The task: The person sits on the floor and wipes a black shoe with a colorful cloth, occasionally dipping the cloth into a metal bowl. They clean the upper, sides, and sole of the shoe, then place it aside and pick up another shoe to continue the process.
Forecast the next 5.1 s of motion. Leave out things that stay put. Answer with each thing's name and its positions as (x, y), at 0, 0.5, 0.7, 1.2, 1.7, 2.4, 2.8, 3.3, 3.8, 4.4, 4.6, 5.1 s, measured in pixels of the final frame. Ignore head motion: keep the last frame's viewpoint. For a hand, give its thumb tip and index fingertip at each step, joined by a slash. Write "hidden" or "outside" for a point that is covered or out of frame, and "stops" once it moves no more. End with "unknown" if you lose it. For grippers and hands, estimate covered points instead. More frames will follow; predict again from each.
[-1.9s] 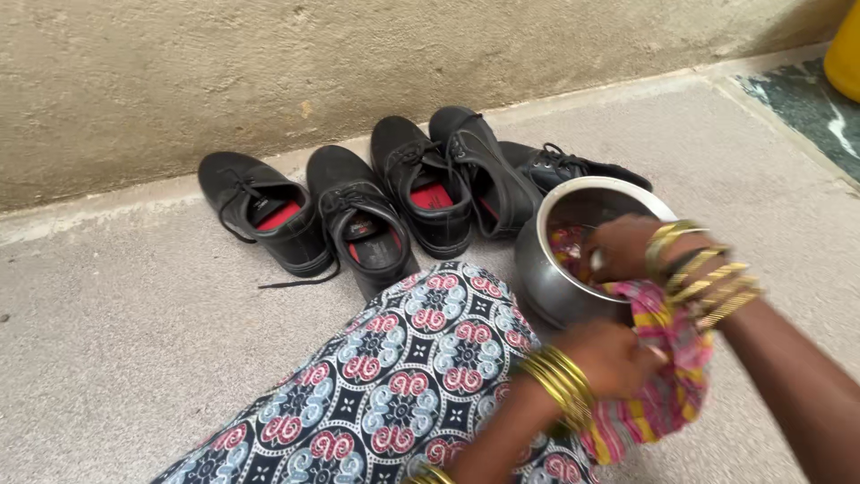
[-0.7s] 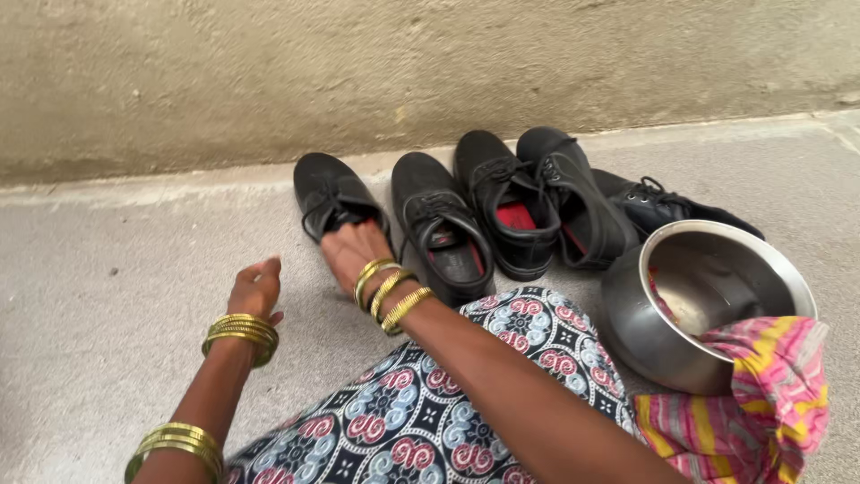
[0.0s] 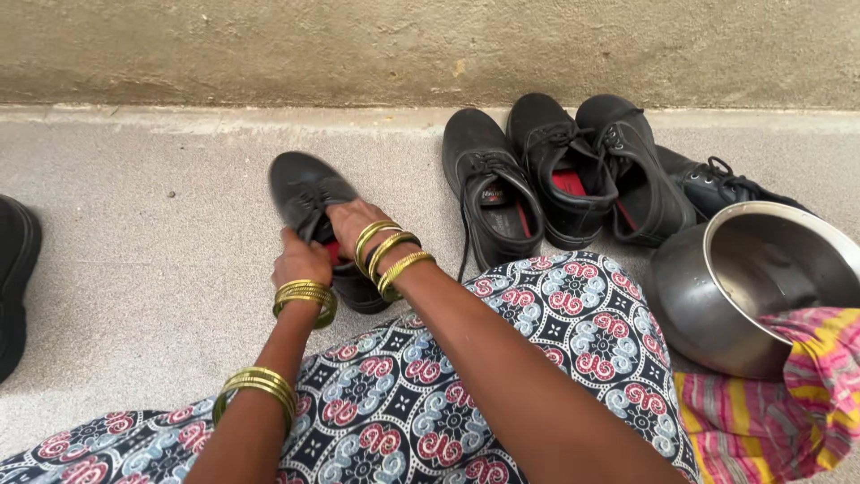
black lace-up shoe with red insole: (327, 222) (319, 223) (324, 223) (324, 226) (332, 226) (320, 234) (322, 232) (322, 231) (279, 183) (279, 158) (271, 108) (300, 140)
left hand: (319, 244)/(288, 231) (313, 232)/(282, 233) (317, 233)/(287, 230) (308, 232)/(282, 232) (310, 242)/(304, 253) (320, 253)/(301, 257) (322, 253)/(313, 268) (325, 251)/(314, 265) (282, 241)/(271, 241) (278, 254)/(259, 242) (267, 226)/(244, 202) (282, 232)/(266, 212)
right hand: (342, 244)/(340, 222) (327, 233)/(337, 227) (325, 240)/(340, 221) (326, 231)/(332, 230) (343, 249)/(348, 234) (360, 259)/(354, 244) (340, 261)/(352, 241) (337, 255)/(352, 240) (342, 192)/(355, 134) (335, 226)/(344, 202) (347, 186)/(346, 159) (364, 218)/(369, 175)

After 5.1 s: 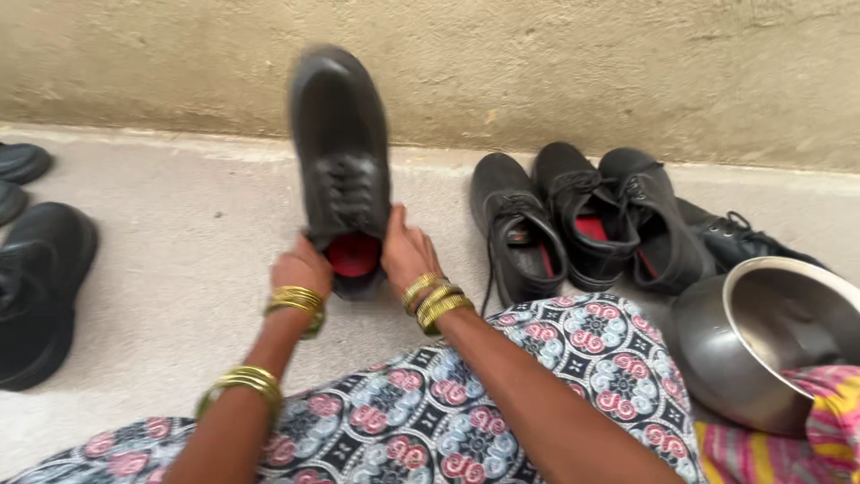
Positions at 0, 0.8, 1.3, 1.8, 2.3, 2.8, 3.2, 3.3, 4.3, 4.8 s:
black lace-up shoe with red insole: (343, 168) (322, 153) (318, 175) (346, 158) (353, 181) (348, 183) (328, 118) (333, 122) (370, 239) (360, 235)
left hand: (318, 252)/(305, 232) (301, 245)/(299, 219) (342, 258)/(299, 240) (340, 235)/(305, 194) (341, 265)/(303, 209) (336, 261)/(300, 199) (323, 221)/(277, 157) (328, 213)/(284, 158) (324, 257)/(329, 244) (333, 256)/(322, 245)
right hand: (396, 243)/(403, 204) (382, 232)/(389, 185) (399, 237)/(392, 209) (373, 230)/(408, 154) (397, 269)/(411, 190) (394, 247)/(411, 180) (377, 213)/(409, 139) (386, 213)/(414, 142) (421, 261)/(397, 233) (378, 262)/(388, 258)

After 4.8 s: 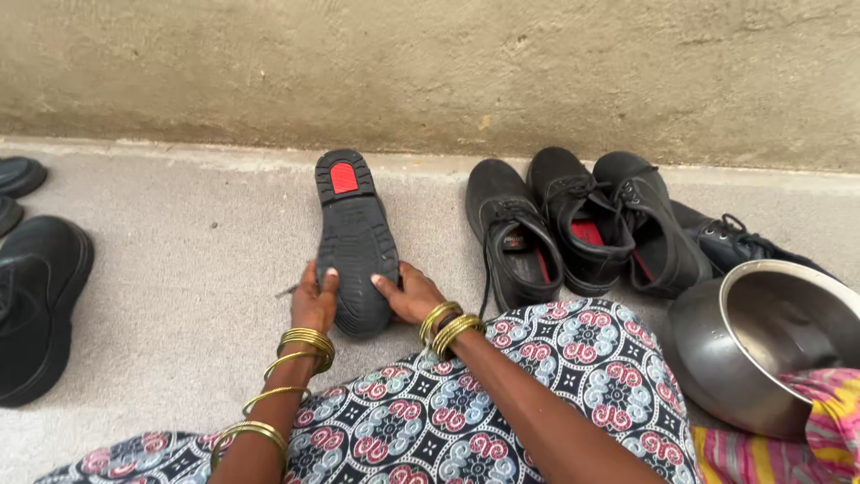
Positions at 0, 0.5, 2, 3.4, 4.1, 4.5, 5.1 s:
black lace-up shoe with red insole: (356, 245) (357, 245) (354, 243) (319, 175) (284, 145) (336, 164) (324, 183)
left hand: (331, 266)/(319, 255) (334, 274)/(318, 259) (323, 270)/(304, 264) (307, 262)/(262, 186) (321, 246)/(276, 198) (322, 258)/(292, 203) (311, 271)/(284, 219)
right hand: (375, 271)/(385, 267) (378, 279)/(389, 273) (378, 240)/(388, 223) (367, 239)/(384, 168) (381, 232)/(385, 166) (395, 255)/(400, 190) (386, 268)/(379, 195)

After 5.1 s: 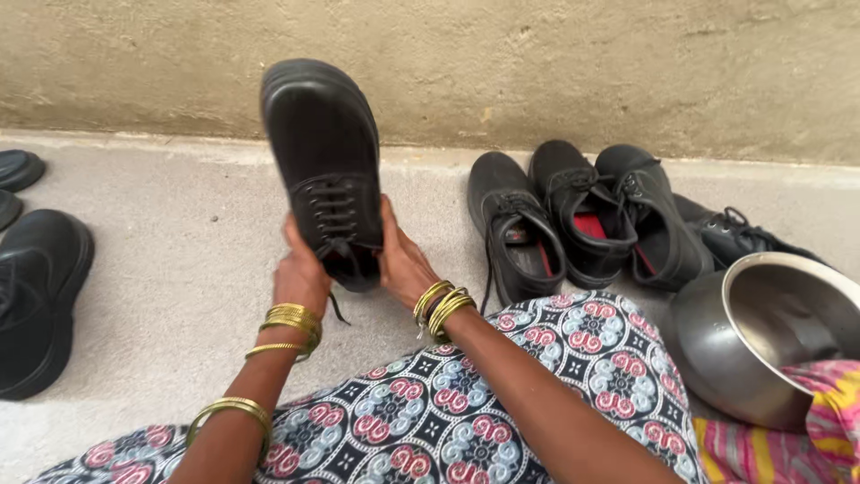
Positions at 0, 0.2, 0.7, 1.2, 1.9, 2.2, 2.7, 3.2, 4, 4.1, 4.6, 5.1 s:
black lace-up shoe with red insole: (327, 175) (350, 212) (364, 188) (366, 189) (376, 146) (362, 228) (369, 266) (361, 269) (318, 163) (299, 128) (349, 127) (330, 160)
left hand: (313, 263)/(285, 210) (302, 266)/(295, 199) (339, 188)/(323, 172) (343, 202)/(325, 191) (336, 208)/(323, 184) (331, 198)/(335, 198) (335, 210)/(300, 195) (349, 266)/(321, 276) (343, 253)/(305, 221) (342, 231)/(293, 196) (346, 236)/(305, 187) (340, 247)/(300, 204)
right hand: (389, 261)/(383, 187) (402, 218)/(392, 205) (396, 182)/(415, 167) (394, 194)/(417, 170) (411, 203)/(436, 166) (388, 199)/(400, 171) (358, 222)/(370, 195) (372, 254)/(387, 238) (389, 233)/(393, 171) (389, 215)/(401, 143) (413, 227)/(429, 159) (411, 243)/(414, 174)

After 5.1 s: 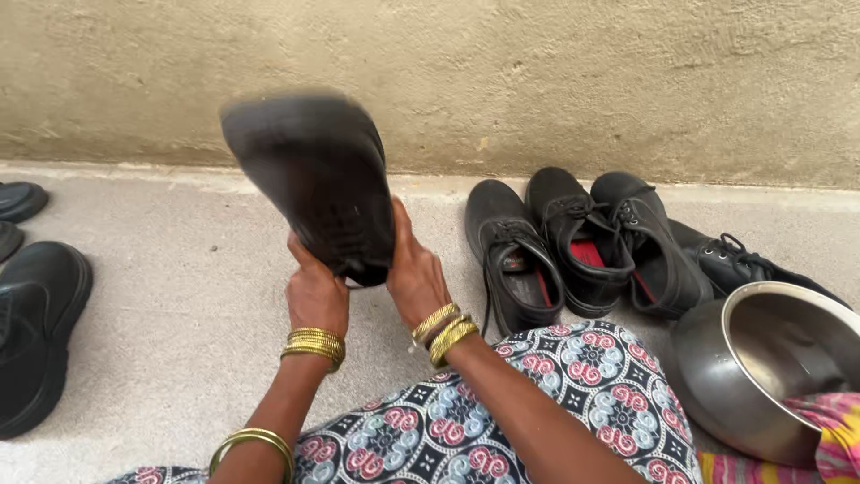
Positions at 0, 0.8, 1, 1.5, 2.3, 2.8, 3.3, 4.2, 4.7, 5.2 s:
black lace-up shoe with red insole: (322, 188) (330, 182) (336, 195) (321, 197) (297, 305) (318, 311) stops
pink and yellow striped cloth: (822, 446) (822, 446) (822, 446) (822, 446) (822, 446) (777, 477) (835, 447) (834, 461) (843, 447) (831, 453)
left hand: (333, 272)/(294, 231) (332, 263)/(292, 216) (351, 228)/(335, 191) (286, 215)/(264, 170) (399, 232)/(401, 210) (738, 282)/(729, 274) (721, 321)/(704, 287) (736, 333)/(739, 298) (713, 277)/(700, 275) (686, 270)/(697, 239)
right hand: (402, 266)/(403, 200) (336, 226)/(390, 146) (345, 237)/(403, 144) (343, 198)/(383, 149) (582, 220)/(564, 223) (694, 369)/(679, 346) (745, 330)/(732, 314) (761, 333)/(742, 317) (759, 319)/(753, 289) (731, 332)/(734, 247)

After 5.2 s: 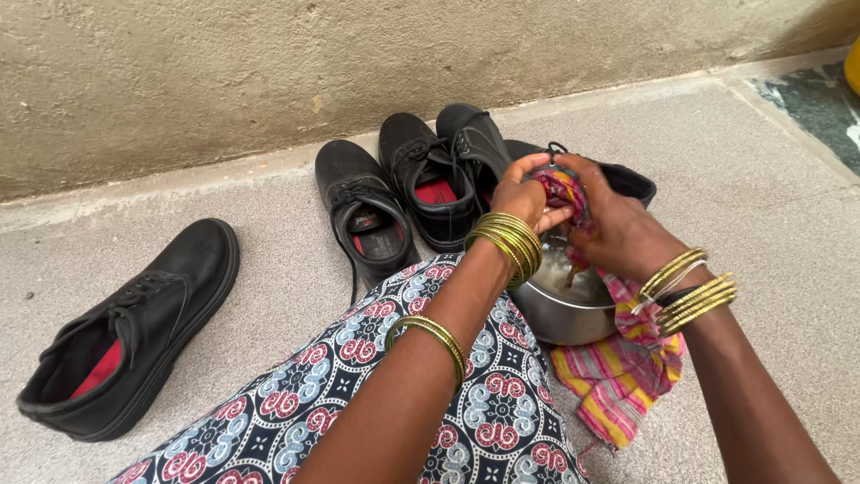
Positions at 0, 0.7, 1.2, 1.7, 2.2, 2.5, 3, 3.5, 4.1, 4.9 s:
pink and yellow striped cloth: (621, 336) (612, 343) (603, 318) (591, 328) (593, 334) (586, 309) (589, 334) (588, 326) (586, 322) (592, 337)
left hand: (541, 193)/(546, 160) (599, 180)/(616, 200) (618, 229)/(624, 239) (565, 254)/(571, 238) (581, 234)/(571, 243) (604, 230)/(600, 225) (568, 251)/(570, 226) (578, 227)/(574, 216) (562, 242)/(560, 225) (574, 246)/(572, 246)
right hand: (570, 243)/(563, 161) (579, 207)/(585, 193) (597, 248)/(572, 185) (601, 244)/(596, 224) (575, 246)/(578, 234) (602, 222)/(574, 175) (602, 240)/(610, 219) (601, 244)/(611, 244) (588, 245)/(581, 197) (587, 263)/(613, 256)

